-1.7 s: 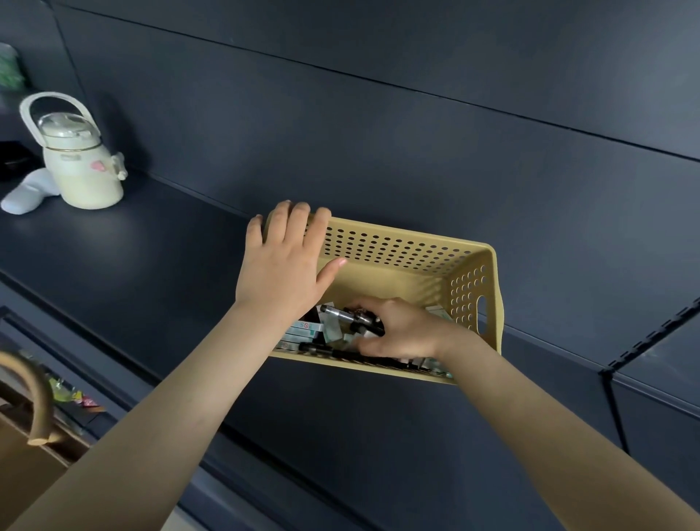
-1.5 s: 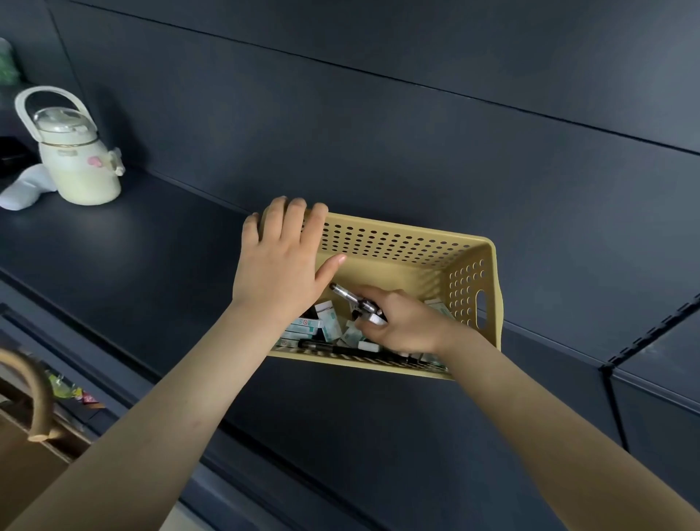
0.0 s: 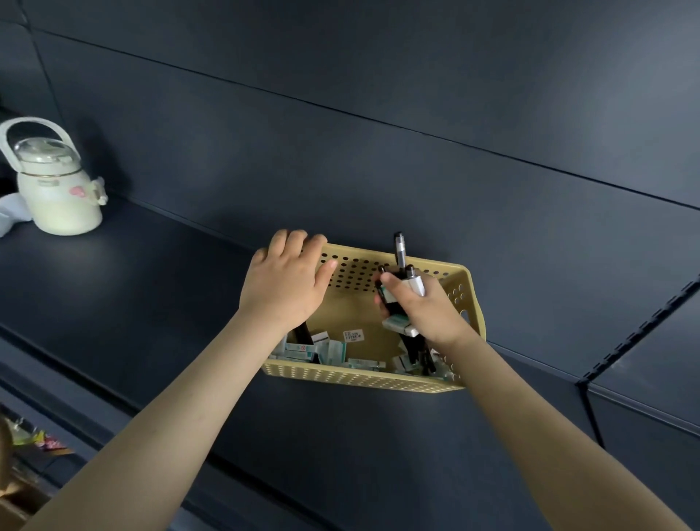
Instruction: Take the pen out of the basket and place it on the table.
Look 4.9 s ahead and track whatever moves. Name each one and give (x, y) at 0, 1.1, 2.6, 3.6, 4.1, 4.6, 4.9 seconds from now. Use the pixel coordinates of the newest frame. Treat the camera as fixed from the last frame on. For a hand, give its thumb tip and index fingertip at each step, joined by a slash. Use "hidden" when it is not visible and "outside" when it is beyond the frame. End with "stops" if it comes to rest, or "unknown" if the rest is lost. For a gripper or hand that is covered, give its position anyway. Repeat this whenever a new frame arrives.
bunch of black pens: (405, 296) (449, 288) outside outside outside outside outside
white and teal eraser: (400, 325) (481, 276) outside outside outside outside outside
white and teal eraser: (412, 287) hidden outside outside outside outside outside
left hand: (327, 262)/(315, 243) (338, 246)/(334, 228) outside outside outside outside outside
right hand: (382, 273)/(376, 282) (496, 253)/(476, 251) outside outside outside outside outside

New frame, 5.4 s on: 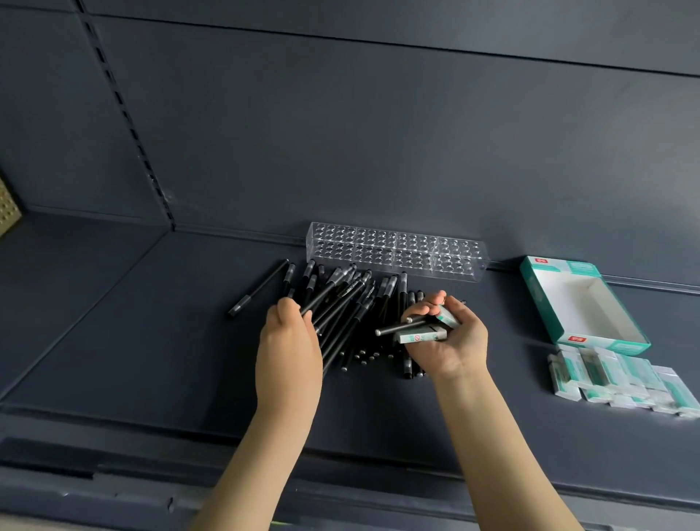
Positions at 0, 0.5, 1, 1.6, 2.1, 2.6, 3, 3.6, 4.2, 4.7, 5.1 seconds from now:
bunch of black pens: (326, 298) (319, 307) (314, 307) hidden hidden hidden hidden hidden hidden hidden hidden
pair of black pens: (413, 323) (407, 323) (402, 319) (412, 311) (410, 300) (406, 294) (390, 290) (348, 292) hidden hidden hidden
white and teal eraser: (422, 335) (415, 334) (409, 335) (413, 331) (405, 332) (408, 328) (404, 325) (443, 325) (440, 345) (407, 339) (425, 298)
white and teal eraser: (446, 317) (439, 314) (433, 313) (438, 311) (425, 314) (424, 310) (421, 307) (461, 313) (462, 328) (441, 323) (506, 334)
left hand: (305, 316)/(298, 322) (300, 329)/(293, 329) (316, 318)/(303, 305) (382, 322)/(383, 316) (383, 299)/(384, 296) (383, 293)/(382, 277) (369, 291)/(368, 287) (340, 316)/(336, 318) (405, 342)/(403, 322) (395, 354)/(386, 335) (419, 322)/(399, 311)
right hand: (434, 299)/(437, 294) (429, 295)/(429, 291) (427, 294)/(419, 286) (436, 293)/(424, 274) (418, 292)/(401, 268) (417, 288)/(395, 270) (416, 282)/(386, 268) (459, 293)/(435, 273) (462, 306)/(436, 286) (440, 297)/(419, 273) (525, 295)/(497, 309)

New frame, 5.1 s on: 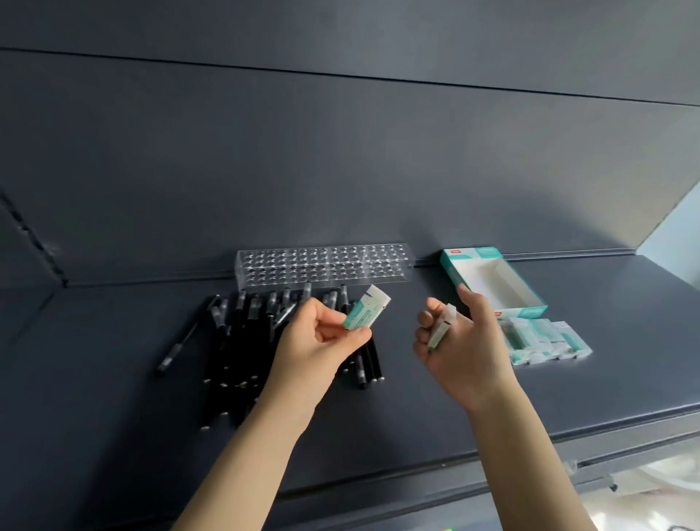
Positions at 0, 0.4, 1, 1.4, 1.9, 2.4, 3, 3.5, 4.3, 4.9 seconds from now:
white and teal eraser: (367, 309) (492, 311) (527, 327) (506, 338) hidden hidden hidden hidden hidden hidden
white and teal eraser: (442, 326) (559, 302) (550, 327) (530, 332) hidden hidden hidden hidden hidden hidden
left hand: (366, 332)/(345, 326) (486, 328)/(474, 335) (515, 333)/(510, 343) (482, 324)/(471, 317) outside unknown
right hand: (451, 288)/(430, 305) (555, 304)/(545, 298) (547, 323)/(541, 306) (520, 308)/(514, 285) outside outside outside outside outside outside

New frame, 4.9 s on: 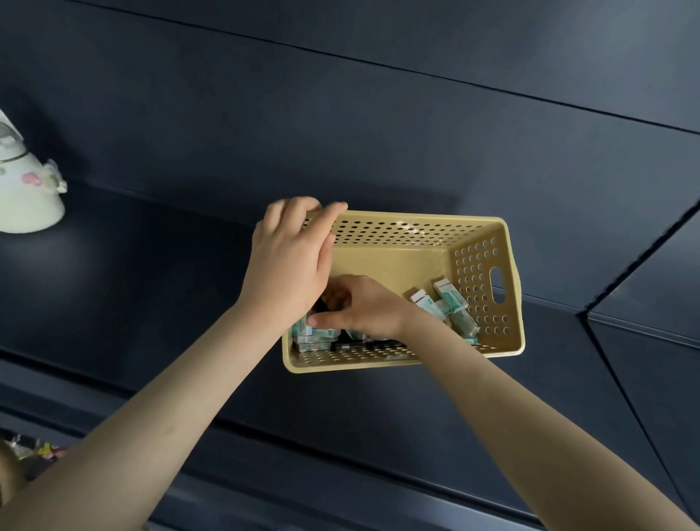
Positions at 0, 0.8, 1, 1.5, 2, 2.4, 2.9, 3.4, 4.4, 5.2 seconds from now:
white and teal eraser: hidden hidden hidden hidden hidden hidden hidden (388, 277) (461, 260) outside
small stack of white and teal erasers: (313, 335) (313, 335) (312, 328) (326, 333) (317, 332) (330, 325) (370, 298) (395, 253) (499, 203) outside
black pen with clear cap: hidden (329, 303) (329, 299) (330, 298) (323, 302) (335, 288) (371, 260) (393, 222) (514, 191) outside
black pen with clear cap: hidden (335, 301) (334, 296) (335, 297) (329, 301) (341, 287) (380, 261) (405, 226) (526, 196) outside
left hand: (322, 231)/(335, 202) (319, 231)/(335, 205) (319, 230)/(333, 204) (320, 232)/(334, 204) (318, 229)/(334, 205) (317, 231)/(333, 203) (329, 208)/(335, 200) (327, 201)/(336, 201) (436, 264)/(433, 246) outside
right hand: (309, 320)/(315, 297) (306, 326)/(334, 324) (310, 332)/(320, 318) (346, 343)/(316, 313) (312, 341)/(313, 313) (323, 329)/(322, 309) (364, 304)/(360, 288) (389, 251)/(380, 244) (507, 203)/(483, 199) outside

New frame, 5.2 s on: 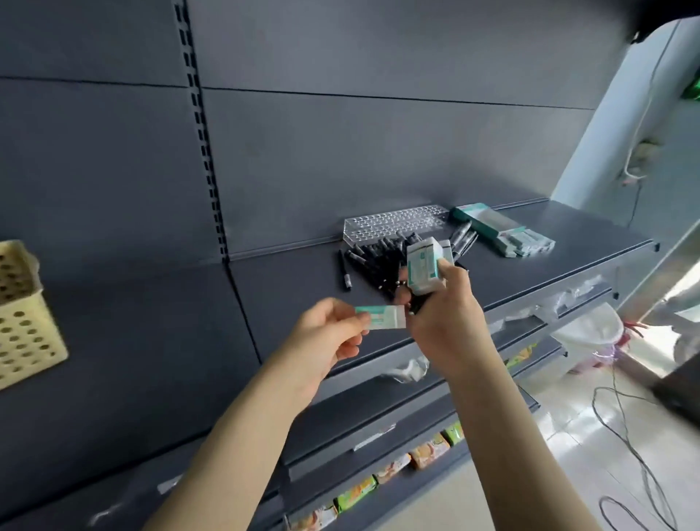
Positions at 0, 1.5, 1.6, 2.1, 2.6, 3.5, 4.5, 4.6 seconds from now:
white and teal eraser: (380, 317) (519, 233) (517, 234) hidden hidden (521, 235) stops
small stack of white and teal erasers: (427, 265) (530, 216) (529, 217) (531, 217) (528, 221) (520, 238) stops
black pen with clear cap: (452, 246) (539, 200) (537, 201) (535, 203) (540, 209) (534, 224) (539, 226) (543, 220)
black pen with clear cap: (462, 252) (548, 199) (545, 200) (543, 201) (548, 208) (541, 222) (545, 222) (550, 217)
left hand: (366, 323)/(358, 323) (520, 240)/(514, 235) (518, 242)/(510, 237) (547, 222)/(535, 202) (545, 223)/(534, 205) (530, 240)/(517, 221) (523, 226)/(516, 219) (523, 222)/(520, 217)
right hand: (431, 269)/(403, 267) (539, 212)/(533, 212) (537, 214)/(531, 214) (538, 210)/(526, 212) (541, 216)/(536, 217) (539, 230)/(533, 223) (550, 224)/(543, 222) (555, 221)/(548, 218)

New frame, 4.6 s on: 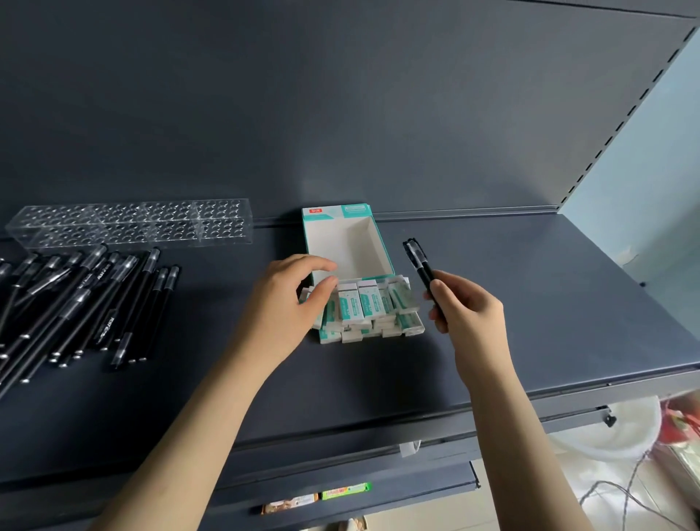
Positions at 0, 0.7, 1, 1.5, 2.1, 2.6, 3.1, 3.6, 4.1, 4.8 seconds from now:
black pen with clear cap: (422, 274) (179, 281) (3, 309) (15, 316) hidden hidden hidden hidden hidden hidden
black pen with clear cap: (429, 273) (213, 266) (92, 286) (93, 300) hidden hidden hidden hidden hidden hidden
left hand: (330, 279)/(335, 265) (143, 257)/(153, 261) outside/(7, 273) (13, 267)/(18, 272) outside outside outside outside outside outside
right hand: (437, 284)/(429, 273) (223, 273)/(210, 274) (100, 288)/(102, 292) (76, 293)/(103, 276) outside outside outside outside outside outside

